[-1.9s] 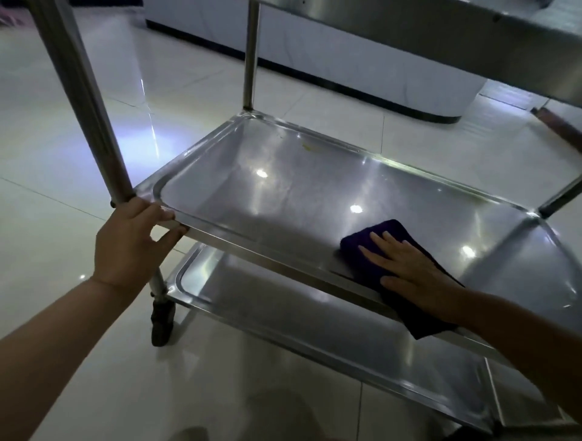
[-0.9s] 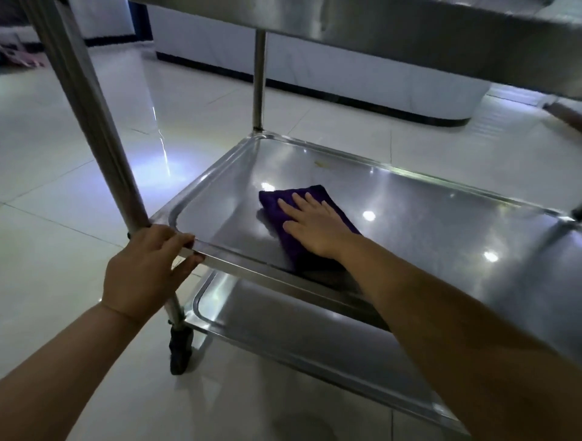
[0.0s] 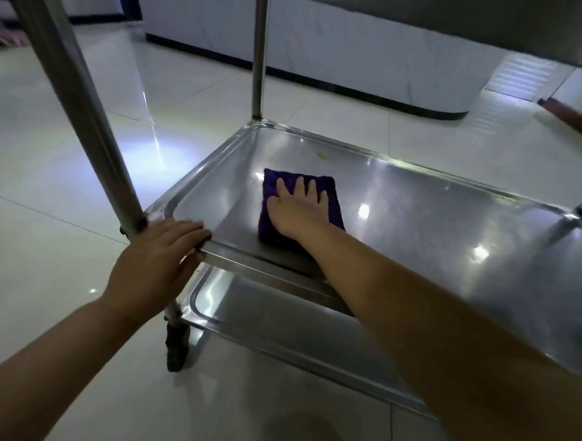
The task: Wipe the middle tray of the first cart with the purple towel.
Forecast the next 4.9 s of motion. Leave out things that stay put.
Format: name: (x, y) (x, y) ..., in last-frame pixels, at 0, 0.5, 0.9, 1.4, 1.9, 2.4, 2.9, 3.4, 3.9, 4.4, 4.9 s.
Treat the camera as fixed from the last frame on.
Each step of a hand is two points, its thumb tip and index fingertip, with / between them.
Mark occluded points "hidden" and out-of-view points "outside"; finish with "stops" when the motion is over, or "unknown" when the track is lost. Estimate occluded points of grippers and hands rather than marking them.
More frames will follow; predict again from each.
purple towel: (299, 207) (244, 180) (365, 207) (363, 205) (280, 174) (392, 210) (502, 245) (418, 242) (502, 279) outside (420, 292)
left hand: (201, 249)/(205, 233) (201, 249)/(204, 233) (232, 227)/(208, 241) (283, 219)/(286, 218) (280, 211)/(285, 218) (282, 218)/(278, 225) (340, 237)/(330, 239) (370, 246)/(369, 238) (378, 259)/(370, 264) (380, 258)/(370, 263) (367, 254)/(363, 267)
right hand: (275, 196)/(282, 175) (220, 173)/(233, 151) (342, 195)/(353, 176) (342, 193)/(348, 174) (261, 165)/(262, 147) (375, 199)/(375, 179) (484, 237)/(485, 214) (391, 230)/(397, 204) (479, 264)/(478, 236) (564, 311)/(575, 285) (394, 279)/(394, 244)

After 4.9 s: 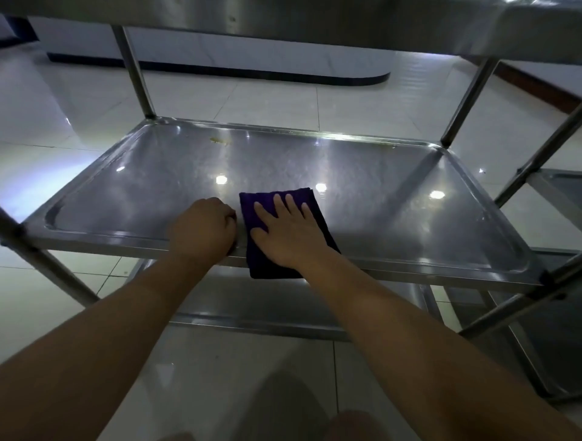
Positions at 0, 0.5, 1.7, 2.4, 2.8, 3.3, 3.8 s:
purple towel: (284, 233) (442, 265) (416, 271) (450, 234) (365, 227) (481, 223) (323, 188)
left hand: (225, 211)/(231, 224) (229, 218)/(232, 224) (261, 222)/(269, 222) (310, 217)/(308, 216) (307, 218)/(308, 213) (316, 225)/(308, 224) (313, 224)/(310, 219)
right hand: (256, 227)/(258, 199) (423, 255)/(413, 234) (398, 269)/(396, 257) (419, 223)/(431, 201) (341, 226)/(341, 198) (452, 207)/(462, 189) (302, 184)/(300, 164)

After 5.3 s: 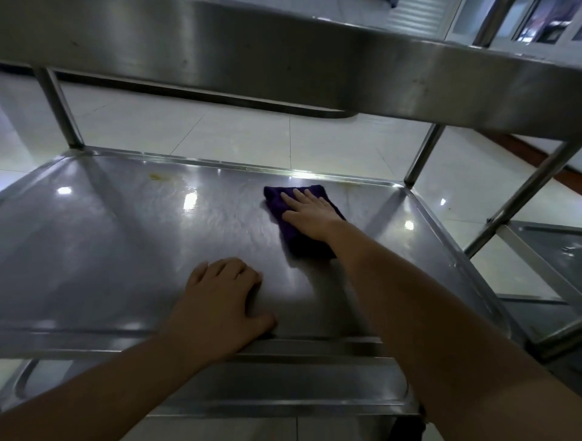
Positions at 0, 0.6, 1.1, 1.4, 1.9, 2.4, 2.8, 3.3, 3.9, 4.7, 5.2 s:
purple towel: (305, 218) (414, 226) (385, 222) (422, 231) (480, 317) (486, 374) (451, 364) (289, 339) (15, 328) outside hidden
left hand: (277, 315)/(264, 280) (276, 283)/(261, 244) (275, 284)/(258, 242) (271, 286)/(256, 243) (268, 287)/(251, 247) (261, 288)/(249, 269) (170, 389)/(174, 358) (144, 392)/(168, 324) outside outside unknown
right hand: (284, 214)/(283, 193) (391, 219)/(401, 204) (363, 213)/(372, 196) (398, 221)/(408, 206) (450, 316)/(448, 284) (466, 419)/(474, 346) (423, 407)/(436, 340) (264, 387)/(273, 327) outside outside unknown

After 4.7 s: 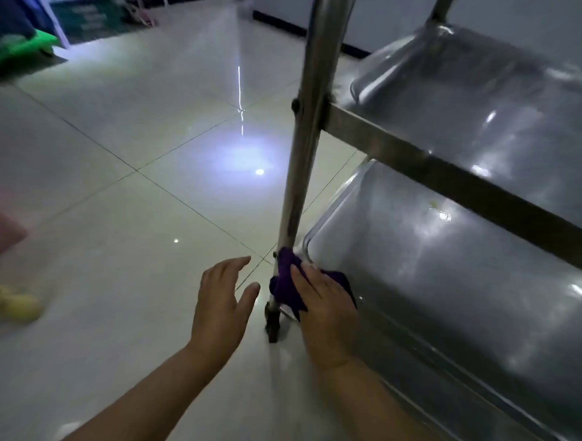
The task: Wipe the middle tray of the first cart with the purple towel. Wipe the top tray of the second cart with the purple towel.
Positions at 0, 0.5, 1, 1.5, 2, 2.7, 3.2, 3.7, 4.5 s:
purple towel: (307, 285) (85, 49) outside outside outside outside outside outside (547, 100)
left hand: (252, 279)/(251, 255) outside outside outside outside outside outside outside (577, 114)/(567, 113)
right hand: (290, 310)/(299, 268) (81, 152)/(81, 40) outside outside outside outside outside outside (523, 87)/(525, 90)

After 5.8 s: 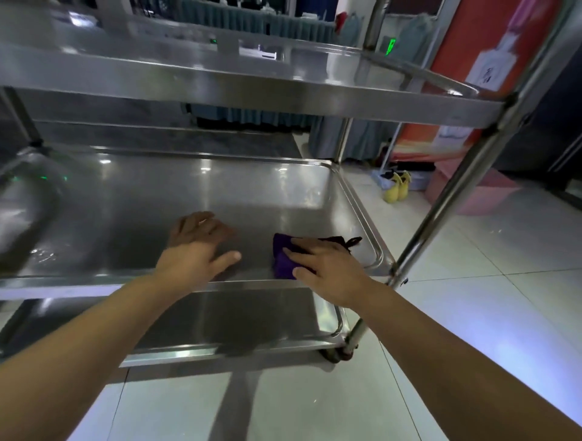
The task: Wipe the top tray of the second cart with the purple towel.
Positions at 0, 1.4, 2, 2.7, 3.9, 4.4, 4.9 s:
purple towel: (307, 256) (347, 221) (339, 235) (199, 221) (339, 247) (307, 205) (261, 221)
left hand: (239, 253)/(230, 234) (252, 283)/(242, 220) (179, 288)/(152, 249) (147, 283)/(128, 238) (150, 280)/(130, 247) (153, 275)/(135, 238) (150, 280)/(142, 230)
right hand: (295, 263)/(283, 246) (327, 215)/(335, 200) (333, 236)/(336, 215) (181, 225)/(182, 204) (334, 250)/(323, 226) (303, 211)/(297, 204) (260, 225)/(246, 209)

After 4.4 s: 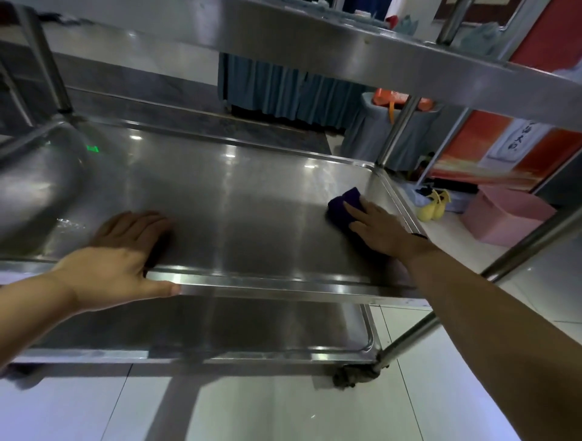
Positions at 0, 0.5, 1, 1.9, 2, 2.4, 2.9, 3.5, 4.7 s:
purple towel: (356, 218) (307, 230) (280, 215) (215, 223) (198, 240) (273, 243) (61, 217) (149, 248) (100, 257)
left hand: (183, 280)/(166, 230) (180, 287)/(175, 222) (184, 285)/(175, 219) (187, 284)/(166, 203) (188, 286)/(163, 203) outside outside outside outside
right hand: (352, 224)/(344, 215) (305, 235)/(291, 214) (276, 221)/(264, 201) (207, 232)/(190, 208) (193, 254)/(171, 231) (263, 243)/(263, 221) (33, 234)/(41, 195) (157, 260)/(120, 235) (102, 276)/(74, 242)

